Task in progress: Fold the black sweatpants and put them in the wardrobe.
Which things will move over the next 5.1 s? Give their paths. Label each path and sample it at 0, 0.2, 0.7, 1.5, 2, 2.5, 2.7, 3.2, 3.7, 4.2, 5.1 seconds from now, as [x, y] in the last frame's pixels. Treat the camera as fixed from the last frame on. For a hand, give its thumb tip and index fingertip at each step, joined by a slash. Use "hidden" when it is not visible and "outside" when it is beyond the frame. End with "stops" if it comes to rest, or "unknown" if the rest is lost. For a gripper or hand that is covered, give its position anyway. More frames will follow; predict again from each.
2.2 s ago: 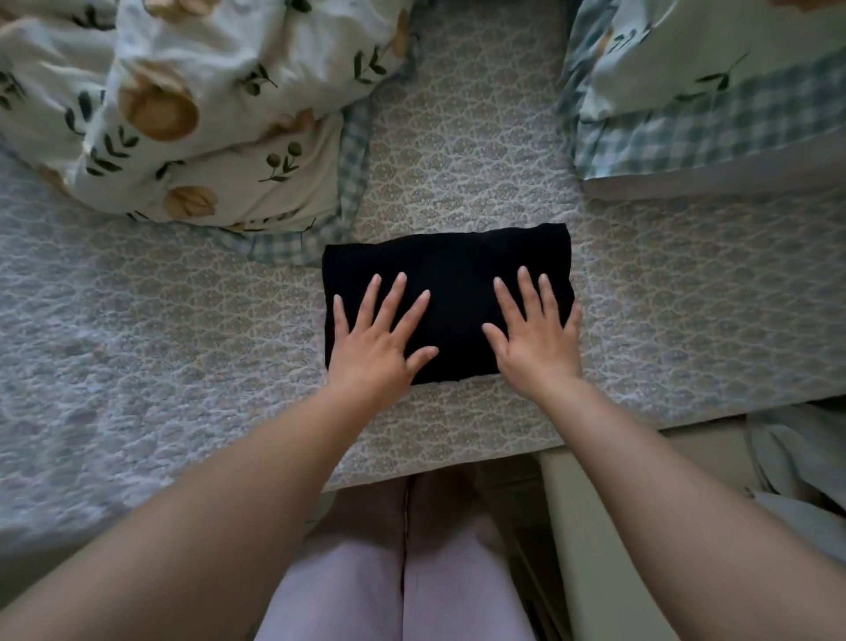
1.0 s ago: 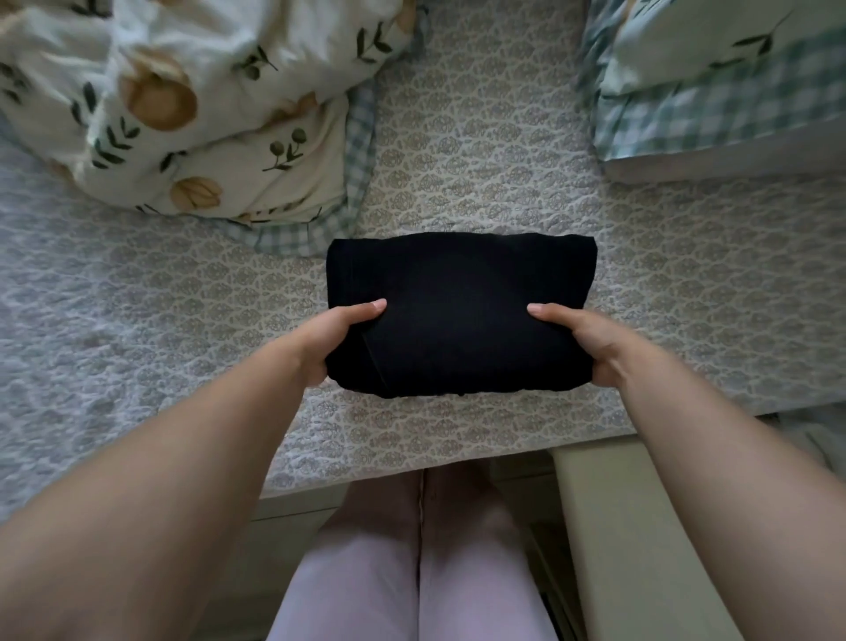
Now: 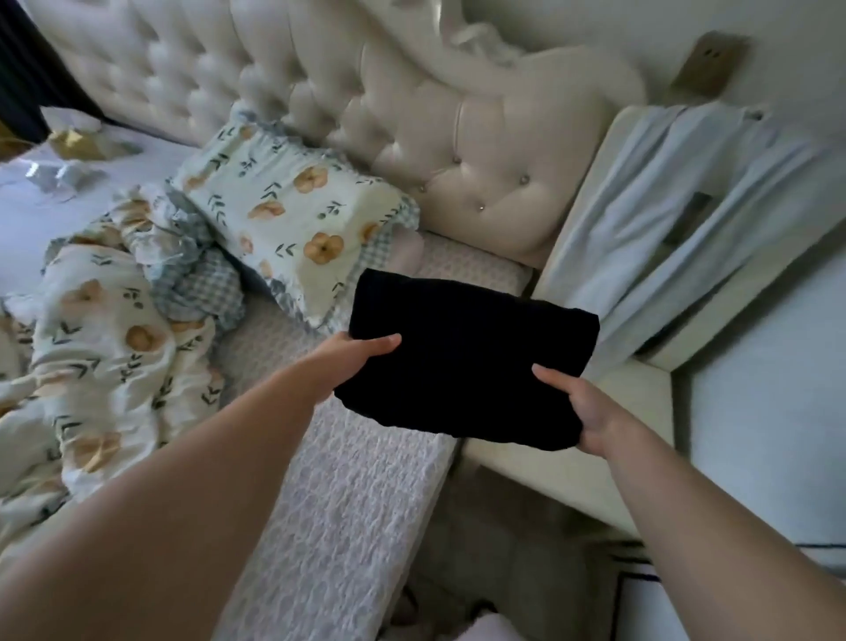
folded black sweatpants: [467, 361] [553, 392] [730, 610] hidden hidden hidden hidden hidden hidden hidden hidden
left hand: [404, 336]/[390, 344] [479, 351]/[458, 353] [656, 532]/[598, 463] unknown
right hand: [530, 369]/[513, 379] [634, 411]/[603, 414] outside unknown

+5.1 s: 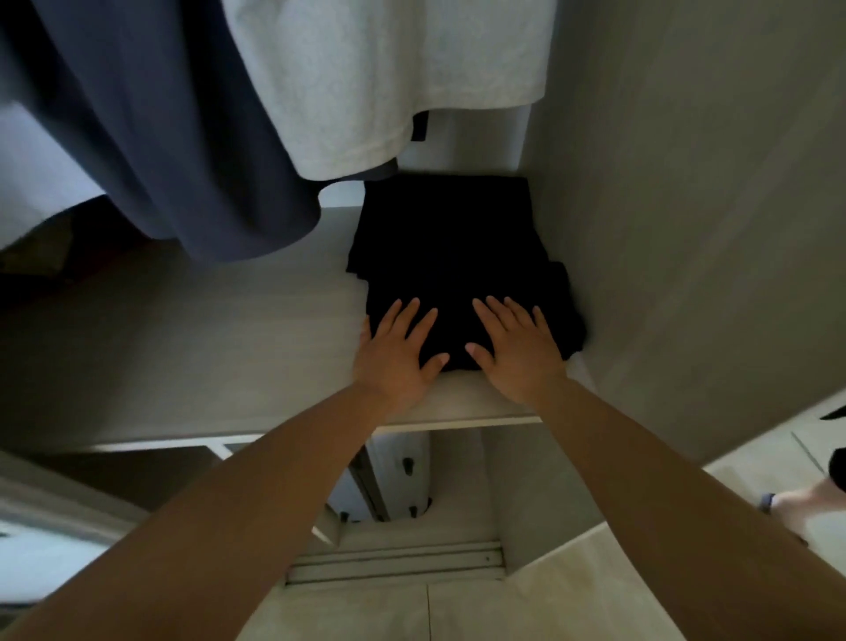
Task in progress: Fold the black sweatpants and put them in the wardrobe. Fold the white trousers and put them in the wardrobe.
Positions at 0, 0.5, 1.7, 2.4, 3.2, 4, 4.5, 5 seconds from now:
left hand: [446, 347]/[434, 300] [295, 417]/[277, 360] outside outside unknown
right hand: [468, 338]/[478, 294] [330, 401]/[328, 348] outside outside outside outside outside outside

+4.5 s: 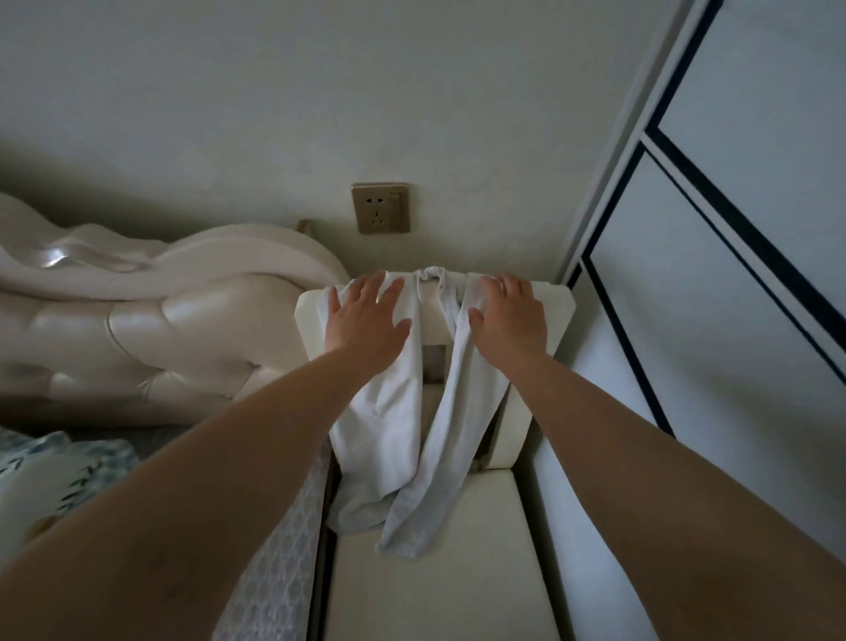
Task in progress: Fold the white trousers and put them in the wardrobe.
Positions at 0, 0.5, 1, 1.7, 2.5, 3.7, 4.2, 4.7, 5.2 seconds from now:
white trousers: [420, 390] [421, 392] [415, 378] [417, 385] [415, 379] [406, 376] [412, 387] [413, 384] [407, 406]
left hand: [409, 311]/[397, 269] [386, 278]/[382, 270] [399, 266]/[403, 269] [380, 429]/[385, 420] [351, 303]/[328, 286] [297, 285]/[293, 290] [281, 278]/[293, 290] [247, 252]/[237, 252] [286, 276]/[274, 269]
right hand: [474, 304]/[484, 278] [490, 284]/[498, 280] [470, 250]/[469, 253] [495, 472]/[490, 463] [474, 291]/[473, 286] [497, 261]/[498, 277] [543, 276]/[541, 289] [578, 225]/[572, 239] [490, 269]/[514, 270]

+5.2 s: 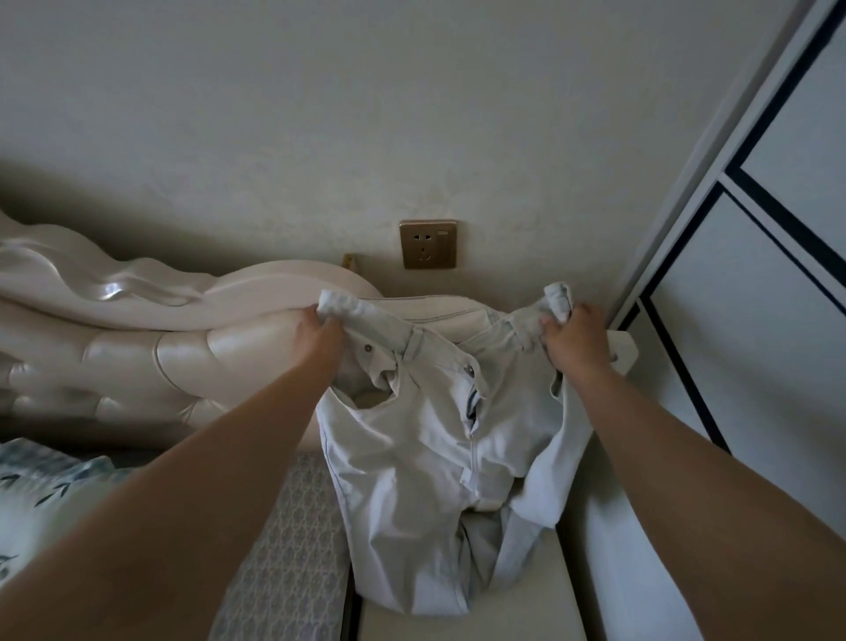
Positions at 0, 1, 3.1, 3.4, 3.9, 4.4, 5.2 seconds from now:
white trousers: [447, 447] [481, 452] outside [475, 533] [447, 518] [490, 474] [595, 248]
left hand: [333, 317]/[320, 307] [122, 215]/[147, 244] [556, 20]/[571, 91] [377, 99]/[386, 165] [274, 135]/[302, 199] [306, 132]/[305, 171] unknown
right hand: [545, 313]/[569, 313] [825, 167]/[780, 157] [534, 26]/outside [648, 189]/[534, 256] [449, 503]/[487, 364] [623, 196]/[607, 193] unknown

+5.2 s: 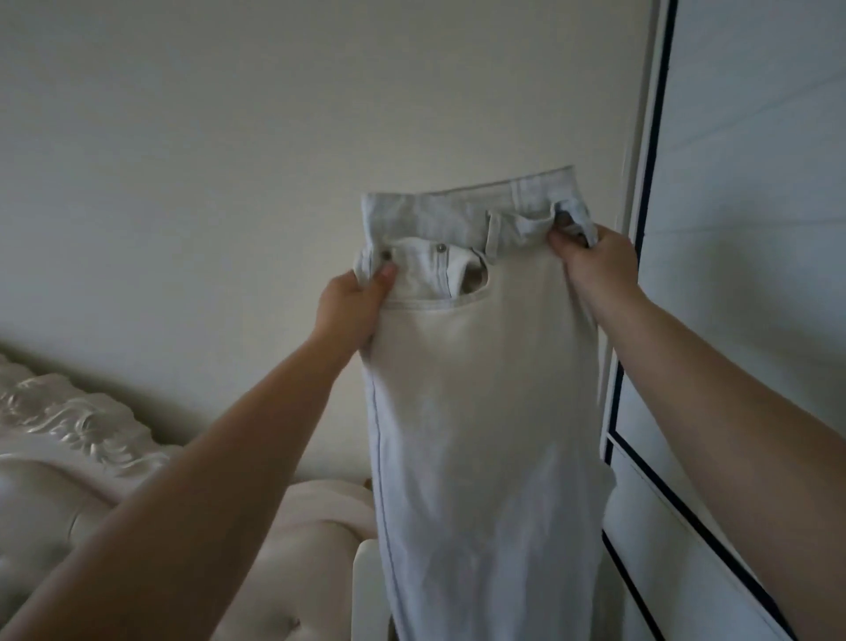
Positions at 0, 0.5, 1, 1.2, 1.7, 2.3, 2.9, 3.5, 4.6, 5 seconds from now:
white trousers: [482, 456] [467, 485] [465, 493] [438, 506] [330, 595] outside outside outside outside outside
left hand: [391, 259]/[388, 281] [389, 319]/[394, 340] [411, 364]/[402, 359] [355, 366]/[349, 360] [122, 467]/[83, 468] unknown
right hand: [551, 226]/[554, 242] [532, 301]/[534, 308] [530, 277]/[532, 299] [506, 292]/[512, 308] [335, 324]/[350, 345] unknown

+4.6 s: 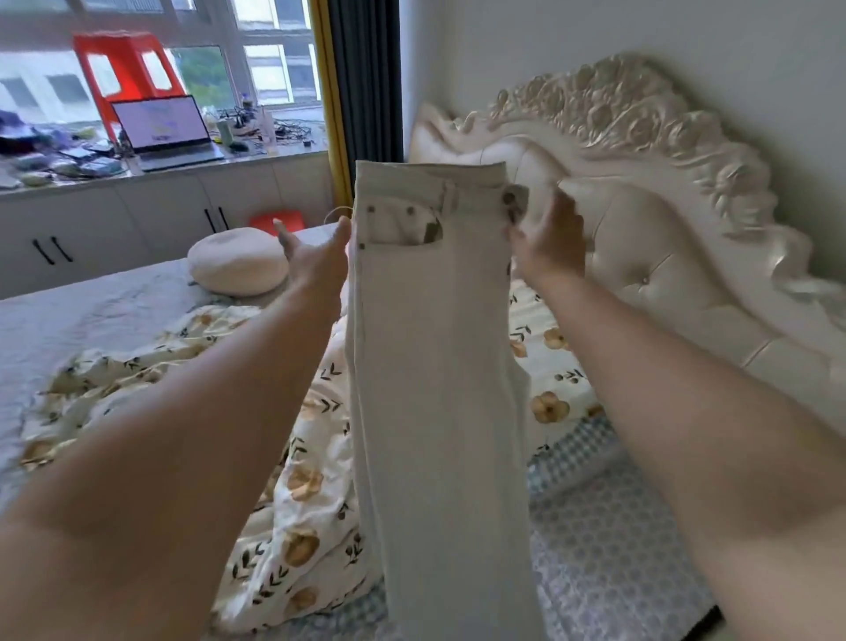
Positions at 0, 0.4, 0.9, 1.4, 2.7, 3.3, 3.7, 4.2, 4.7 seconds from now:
white trousers: [443, 416] [435, 477] [435, 477] [435, 477] [446, 516] [455, 510] [443, 527] [441, 493] [441, 516]
left hand: [345, 215]/[285, 218] [405, 425]/[366, 379] [454, 575]/[417, 518] outside [454, 618]/[442, 607] [447, 597]/[459, 597] outside outside outside
right hand: [504, 225]/[547, 184] [507, 423]/[515, 398] [537, 566]/[539, 541] outside/[557, 619] outside/[512, 637] outside outside outside outside

